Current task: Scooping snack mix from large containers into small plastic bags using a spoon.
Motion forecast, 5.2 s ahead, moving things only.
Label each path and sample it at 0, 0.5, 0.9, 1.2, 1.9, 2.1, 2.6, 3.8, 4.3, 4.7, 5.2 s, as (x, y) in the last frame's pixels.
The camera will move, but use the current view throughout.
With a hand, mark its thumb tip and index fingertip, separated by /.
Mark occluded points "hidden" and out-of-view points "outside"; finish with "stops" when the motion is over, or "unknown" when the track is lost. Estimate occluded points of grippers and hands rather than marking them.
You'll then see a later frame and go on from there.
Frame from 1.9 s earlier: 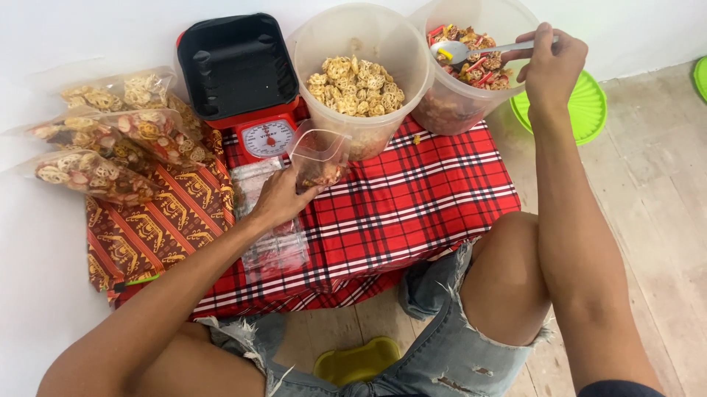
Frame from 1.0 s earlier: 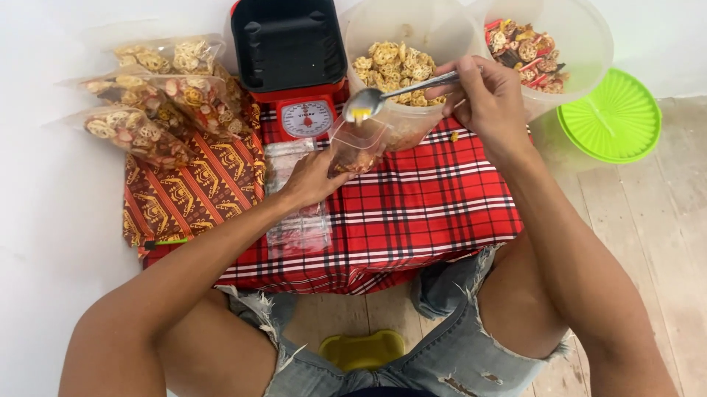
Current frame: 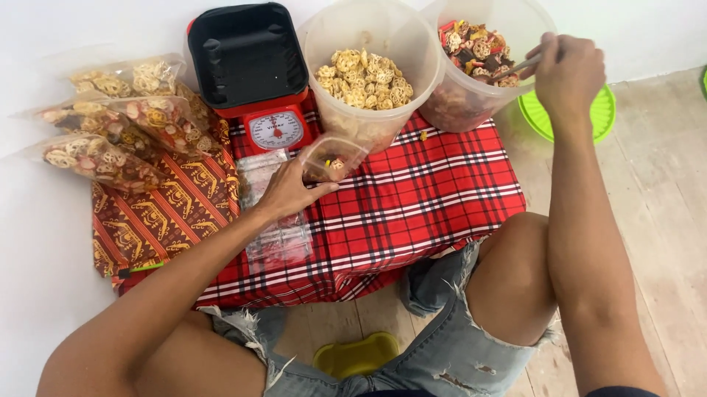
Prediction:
metal spoon: (513, 71) (507, 60) (515, 50) (512, 47) (431, 67) (395, 84) (343, 137) (350, 143) (351, 139) (337, 142) (336, 141)
small clear zip bag, partly filled: (330, 161) (326, 147) (328, 146) (328, 146) (331, 146) (331, 146) (329, 149) (341, 153) (340, 157) (337, 156) (337, 168)
left hand: (337, 191)/(323, 135) (330, 165)/(320, 121) (311, 149)/(325, 141) (310, 151)/(325, 138) (312, 152)/(326, 133) (313, 153)/(326, 135) (337, 170)/(325, 129) (327, 188)/(328, 163) (339, 192)/(332, 155) (337, 189)/(334, 164) (338, 196)/(330, 159)
right hand: (553, 34)/(529, 57) (567, 32)/(537, 51) (575, 32)/(545, 46) (573, 29)/(543, 42) (487, 28)/(464, 53) (447, 38)/(427, 66) (350, 131)/(353, 130) (359, 125)/(368, 140) (365, 109)/(365, 131) (351, 126)/(358, 133) (340, 157)/(349, 160)

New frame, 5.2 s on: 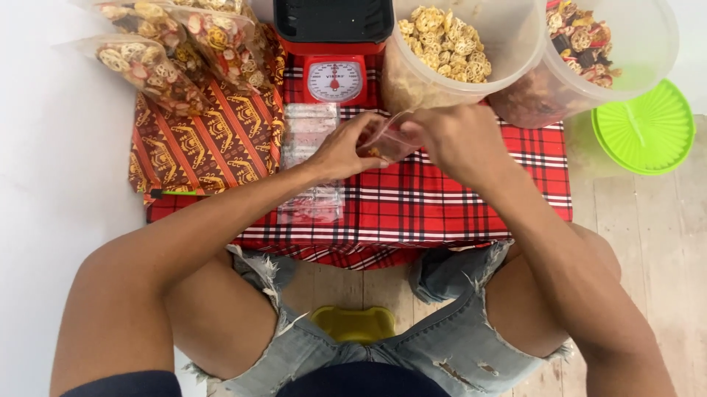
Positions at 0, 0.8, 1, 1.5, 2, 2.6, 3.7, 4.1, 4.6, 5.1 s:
small clear zip bag, partly filled: (390, 138) (390, 122) (391, 125) (389, 126) (388, 128) (393, 127) (389, 131) (387, 124) (390, 130) (388, 132)
left hand: (384, 168)/(385, 126) (387, 161)/(380, 120) (391, 162)/(383, 120) (395, 163)/(387, 124) (387, 160)/(384, 132) (393, 160)/(385, 132) (388, 178)/(376, 103) (386, 157)/(387, 126) (379, 166)/(388, 137) (375, 163)/(385, 108)
right hand: (405, 127)/(412, 132) (420, 101)/(411, 100) (423, 106)/(407, 109) (425, 100)/(414, 101) (409, 119)/(406, 112) (451, 87)/(443, 88) (423, 95)/(421, 102) (423, 95)/(414, 104) (435, 84)/(432, 87) (411, 95)/(409, 102)

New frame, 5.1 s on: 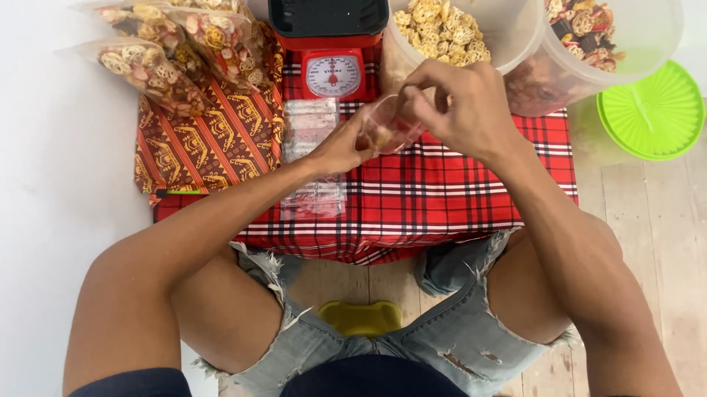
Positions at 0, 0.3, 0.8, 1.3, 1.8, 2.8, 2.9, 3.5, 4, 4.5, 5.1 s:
metal spoon: (400, 104) (403, 94) (407, 86) (405, 93) (404, 103) (613, 15) (634, 6) (612, 48) (622, 33) (564, 26) (451, 44)
small clear zip bag, partly filled: (388, 125) (384, 117) (393, 116) (390, 116) (388, 124) (381, 98) (380, 99) (384, 104) (384, 103) (394, 112) (390, 112)
left hand: (376, 157)/(384, 100) (381, 153)/(382, 106) (389, 153)/(384, 112) (384, 150)/(385, 123) (390, 160)/(384, 105) (388, 129)/(382, 89) (384, 126)/(382, 97) (388, 131)/(383, 106) (378, 136)/(386, 99) (382, 142)/(391, 128) (387, 151)/(391, 112)
right hand: (408, 85)/(407, 93) (431, 80)/(423, 87) (434, 70)/(431, 68) (429, 77)/(414, 80) (416, 91)/(409, 95) outside outside (692, 30)/(667, 17) (705, 32)/(684, 19) (639, 8)/(619, 3) (529, 8)/(507, 8)

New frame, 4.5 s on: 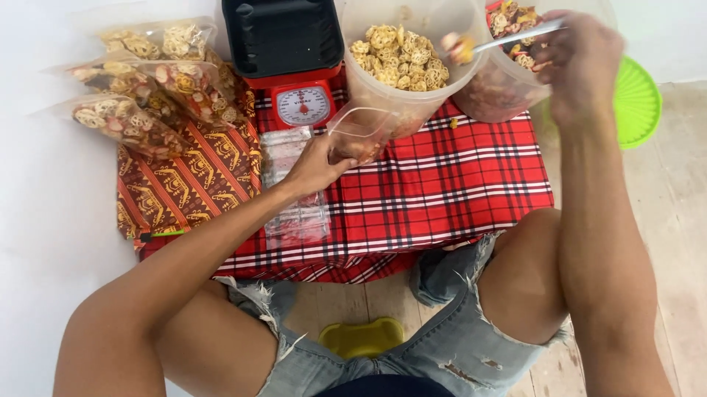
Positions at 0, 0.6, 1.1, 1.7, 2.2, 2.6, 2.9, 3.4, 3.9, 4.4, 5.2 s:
metal spoon: (500, 42) (398, 70) (364, 123) (369, 118) (424, 44) (546, 44) (543, 52) (553, 43) (552, 40) (539, 14) (404, 76)
left hand: (354, 163)/(360, 149) (359, 171)/(358, 134) (354, 174)/(353, 144) (352, 169)/(347, 120) (354, 168)/(352, 139) (347, 160)/(346, 136) (357, 165)/(338, 110) (354, 157)/(348, 126) (354, 157)/(348, 131) (357, 162)/(354, 136) (357, 163)/(353, 136)
right hand: (561, 22)/(544, 18) (461, 33)/(443, 34) (370, 124)/(371, 130) (387, 111)/(371, 115) (529, 34)/(508, 60) (609, 21)/(594, 38) (606, 22)/(579, 29) (621, 31)/(603, 29) (618, 35)/(606, 30) outside/(619, 27) (469, 33)/(453, 36)

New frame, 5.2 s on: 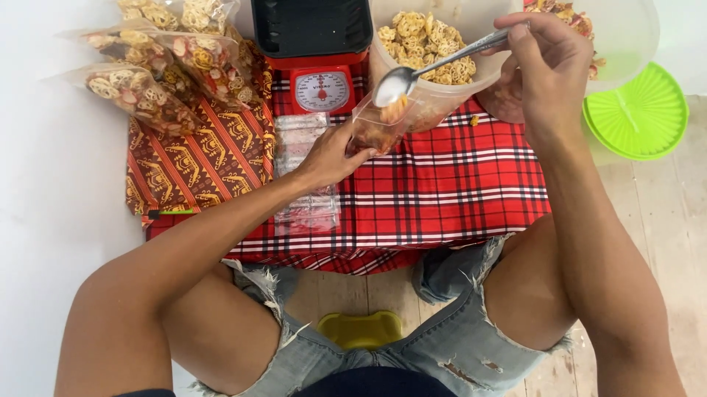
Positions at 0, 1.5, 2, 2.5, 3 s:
metal spoon: (436, 65) (402, 110) (502, 75) (580, 47) (571, 44)
left hand: (374, 153)/(372, 125) (368, 158)/(372, 138) (397, 168)/(379, 99) (378, 145)/(358, 152) (373, 152)/(365, 121)
right hand: (513, 24)/(494, 25) (441, 96)/(413, 107) (694, 2)/outside (629, 15)/(604, 26) (614, 26)/(593, 28)

